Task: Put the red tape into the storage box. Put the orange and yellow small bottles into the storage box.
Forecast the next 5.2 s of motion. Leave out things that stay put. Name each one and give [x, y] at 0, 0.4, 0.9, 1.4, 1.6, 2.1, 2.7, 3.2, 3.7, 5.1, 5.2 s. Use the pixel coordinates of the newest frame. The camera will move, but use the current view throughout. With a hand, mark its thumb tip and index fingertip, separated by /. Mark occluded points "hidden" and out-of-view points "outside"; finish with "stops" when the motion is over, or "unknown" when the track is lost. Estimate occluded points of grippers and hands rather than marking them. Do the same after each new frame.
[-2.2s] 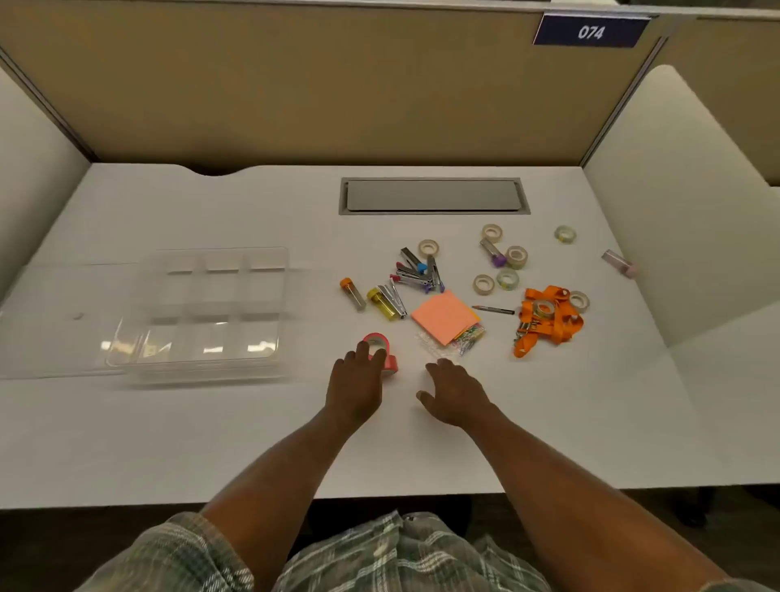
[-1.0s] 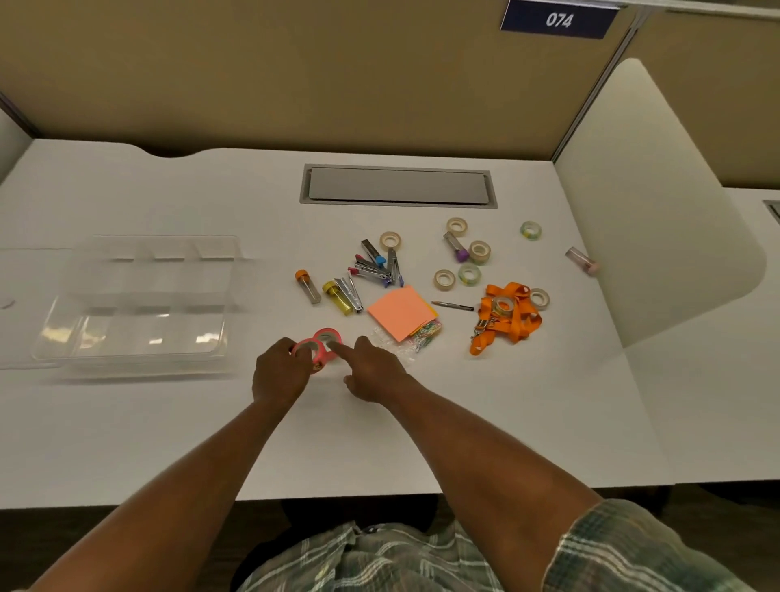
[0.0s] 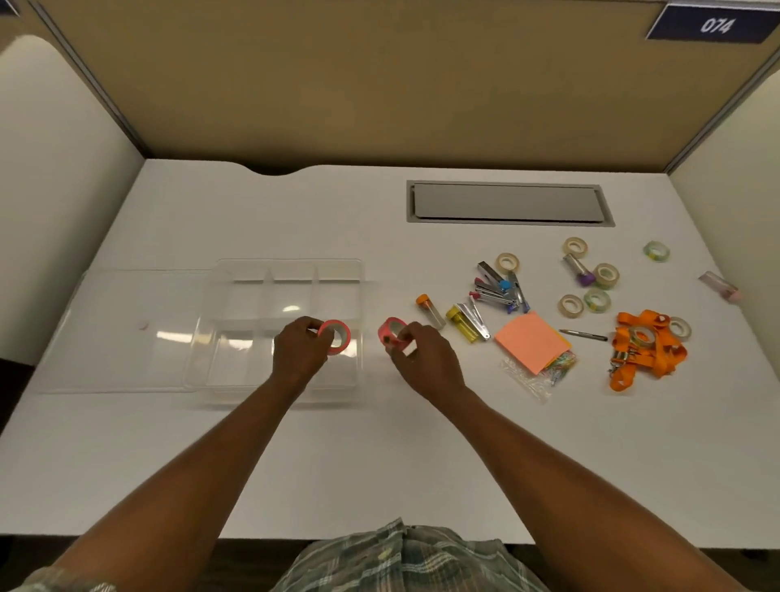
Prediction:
red tape roll: [334, 336] [331, 362] hidden hidden hidden hidden hidden [355, 368] stops
red tape roll: [394, 333] [341, 340] [348, 335] [347, 332] [344, 333] [325, 349] [338, 357] stops
small bottle with orange cap: [430, 310] [430, 310] [430, 310] [430, 310] [430, 310] [430, 310] [430, 310] [426, 305] [422, 353] [346, 292] [350, 295]
small yellow bottle: [462, 322] [462, 322] [462, 322] [462, 322] [462, 322] [462, 322] [462, 322] [455, 317] [457, 333] [363, 294] [360, 298]
left hand: [329, 329]/[326, 331] [324, 348]/[319, 347] [349, 345]/[338, 353] [353, 338]/[339, 334] [350, 340]/[344, 346] [365, 369]/[353, 363] [393, 371]/[375, 352] [448, 342]/[441, 309] [440, 372]/[425, 352] [352, 297]/[344, 284] [350, 299]/[346, 288]
right hand: [389, 347]/[401, 341] [361, 348]/[351, 338] [374, 356]/[365, 332] [418, 371]/[415, 349] [430, 377]/[426, 357] [447, 408]/[443, 370] [462, 402]/[463, 372] [464, 355]/[449, 327] [471, 351]/[457, 336] [359, 298]/[363, 277] [360, 299]/[360, 280]

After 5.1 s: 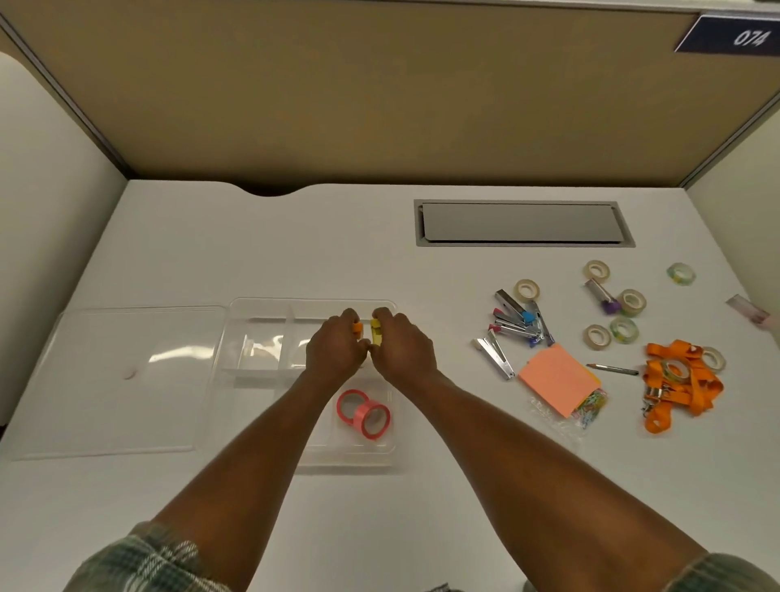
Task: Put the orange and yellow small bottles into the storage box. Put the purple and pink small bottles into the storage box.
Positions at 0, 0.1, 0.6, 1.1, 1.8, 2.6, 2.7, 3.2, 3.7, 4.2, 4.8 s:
small bottle with orange cap: [357, 330] [361, 332] [366, 333] [363, 347] stops
small yellow bottle: [375, 331] [372, 335] [385, 341] stops
small bottle with purple cap: [602, 295] [602, 295] [602, 295] [602, 295] [602, 295] [602, 295] [602, 295] [602, 295] [607, 305] [599, 327] [567, 337]
small bottle with pink cap: [750, 310] [750, 310] [750, 310] [750, 310] [750, 310] [750, 310] [750, 310] [750, 310] [737, 303] [710, 342] [627, 332]
left hand: [366, 339]/[357, 324] [363, 341]/[359, 327] [371, 329]/[366, 324] [483, 348]/[473, 342] [607, 391]/[593, 358] [567, 408]/[544, 376] [578, 396]/[556, 365] [622, 338]/[619, 305] [602, 316]/[622, 286] [598, 327]/[598, 319] [575, 352]/[578, 331]
right hand: [374, 341]/[378, 316] [376, 342]/[374, 319] [383, 347]/[387, 328] [494, 374]/[502, 353] [653, 389]/[656, 370] [635, 403]/[635, 369] [640, 398]/[640, 366] [705, 357]/[717, 334] [736, 329]/[754, 298] [735, 350]/[733, 346] [644, 343]/[638, 321]

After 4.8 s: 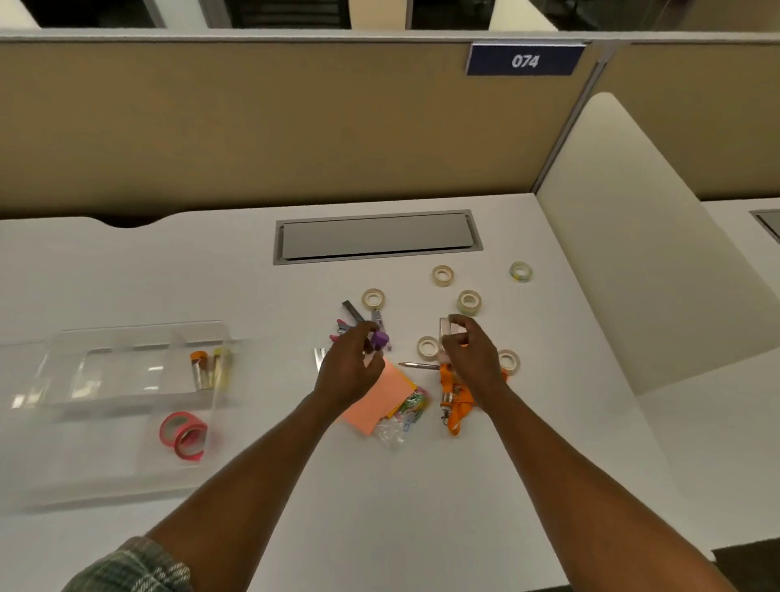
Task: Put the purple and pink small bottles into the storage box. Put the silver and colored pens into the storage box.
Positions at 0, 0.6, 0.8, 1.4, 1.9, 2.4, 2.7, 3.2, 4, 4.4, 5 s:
small bottle with purple cap: [377, 341] [182, 370] [167, 367] [185, 358] [200, 363] [177, 370] stops
small bottle with pink cap: [447, 331] [248, 373] [230, 355] [212, 347] [207, 359] [203, 370] stops
silver and white mini stapler: [321, 359] [321, 359] [321, 359] [321, 359] [321, 359] [321, 359] [321, 360] [307, 360] [291, 396] [286, 391] [149, 364]
silver and pink mini stapler: [342, 330] [342, 330] [342, 330] [342, 330] [342, 330] [342, 330] [342, 330] [342, 330] [343, 337] [336, 340] [177, 347]
left hand: [374, 354]/[377, 334] [180, 373]/[170, 357] [164, 370]/[156, 359] [180, 362]/[174, 357] [191, 360]/[181, 346] [297, 378]/[291, 358] [333, 387]/[331, 372] [308, 385]/[311, 383] [296, 413]/[286, 412] [283, 405]/[273, 402] [129, 381]/[126, 370]
right hand: [443, 340]/[442, 319] [228, 365]/[241, 347] [215, 365]/[213, 352] [177, 387]/[179, 362] [202, 395]/[212, 366] [319, 408]/[324, 391] [384, 409]/[386, 394] [389, 387]/[386, 376] [363, 352]/[357, 348] [346, 341]/[340, 341] [180, 356]/[183, 354]

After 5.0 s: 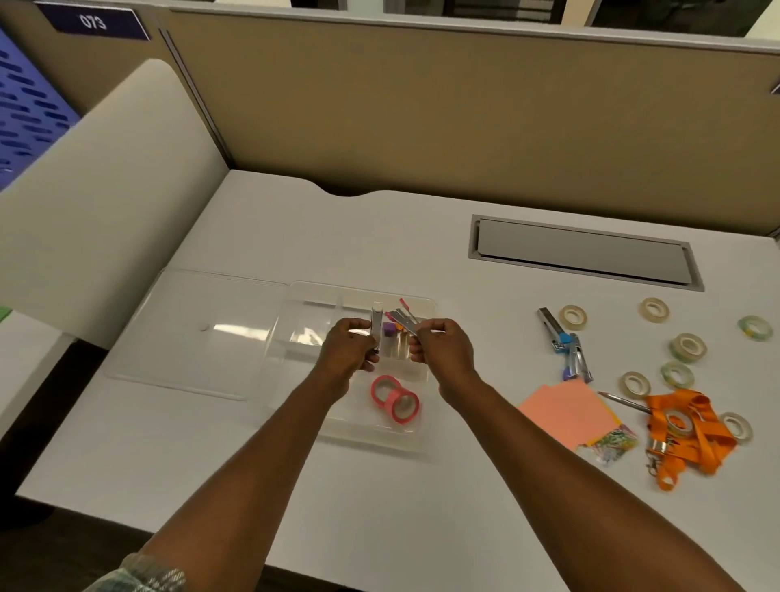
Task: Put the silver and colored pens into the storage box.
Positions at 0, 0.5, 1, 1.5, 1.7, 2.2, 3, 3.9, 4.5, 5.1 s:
silver and white mini stapler: [377, 327] [349, 315] [356, 318] [357, 324] stops
silver and pink mini stapler: [405, 319] [359, 308] [372, 316] [371, 325] stops
silver and blue mini stapler: [555, 327] [555, 327] [555, 327] [555, 327] [555, 327] [555, 327] [546, 344] [433, 302] [353, 318] [347, 313]
silver and purple mini stapler: [575, 359] [575, 359] [575, 359] [575, 359] [575, 359] [575, 359] [584, 349] [452, 321] [367, 307] [367, 319]
left hand: [370, 339]/[366, 328] [350, 322]/[345, 321] [346, 337]/[349, 331] [379, 316]/[377, 316] [422, 313]/[420, 311] [541, 343]/[541, 322] [533, 336]/[535, 330] [427, 299]/[423, 315] [346, 324]/[341, 328] [344, 327]/[345, 329]
right hand: [419, 329]/[419, 328] [361, 328]/[366, 328] [371, 340]/[362, 334] [402, 322]/[406, 314] [450, 328]/[459, 318] [566, 371]/[578, 349] [575, 363]/[582, 358] [469, 297]/[463, 298] [363, 307]/[370, 307] [373, 320]/[377, 301]

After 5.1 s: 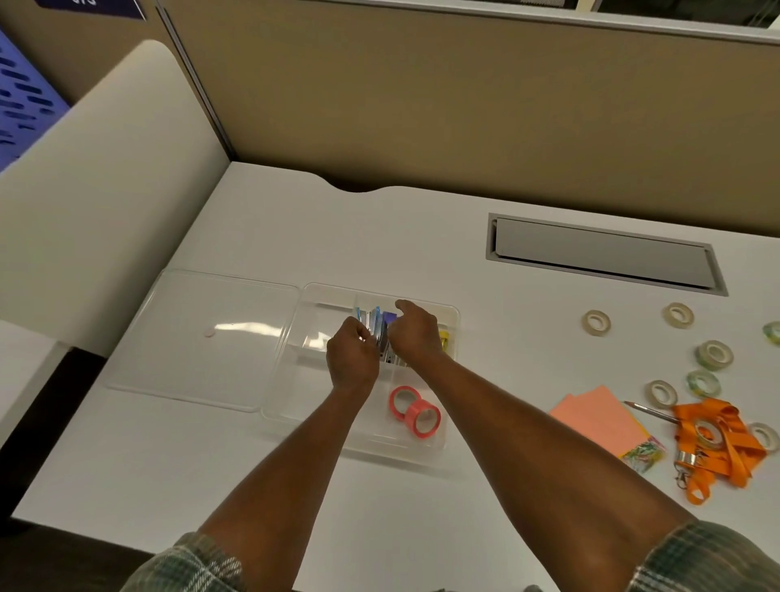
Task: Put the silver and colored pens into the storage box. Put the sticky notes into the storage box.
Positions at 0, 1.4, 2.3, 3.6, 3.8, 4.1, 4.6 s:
stack of pink and orange sticky notes: [601, 422] [615, 428] [602, 408] [572, 399] [568, 398] [570, 398] [565, 374]
left hand: [365, 337]/[365, 339] [605, 448]/[557, 408] [577, 385]/[576, 380] [547, 380]/[530, 377] [545, 380]/[519, 369] [539, 374]/[526, 370] [504, 363]/[493, 343]
right hand: [395, 328]/[397, 307] [647, 437]/[657, 422] [628, 422]/[636, 414] [594, 398]/[575, 395] [584, 403]/[575, 391] [591, 388]/[581, 392] [596, 392]/[586, 387]

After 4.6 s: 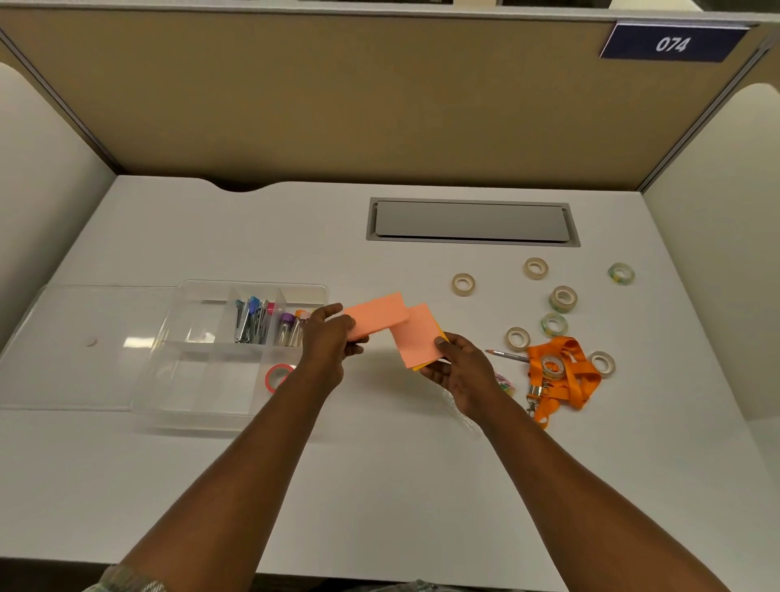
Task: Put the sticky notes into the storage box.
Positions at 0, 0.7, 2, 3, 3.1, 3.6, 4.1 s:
stack of pink and orange sticky notes: [402, 327] [409, 334] [419, 326] [402, 339] [401, 342] [401, 368] [390, 362]
left hand: [349, 325]/[342, 310] [393, 333]/[379, 349] [397, 304]/[388, 293] [382, 323]/[379, 322] [382, 326]/[382, 322] [378, 367]/[386, 360] [365, 357]/[366, 352]
right hand: [437, 341]/[432, 338] [426, 348]/[416, 339] [434, 312]/[403, 323] [426, 323]/[418, 330] [421, 334]/[417, 333] [425, 371]/[414, 363] [413, 361]/[409, 360]

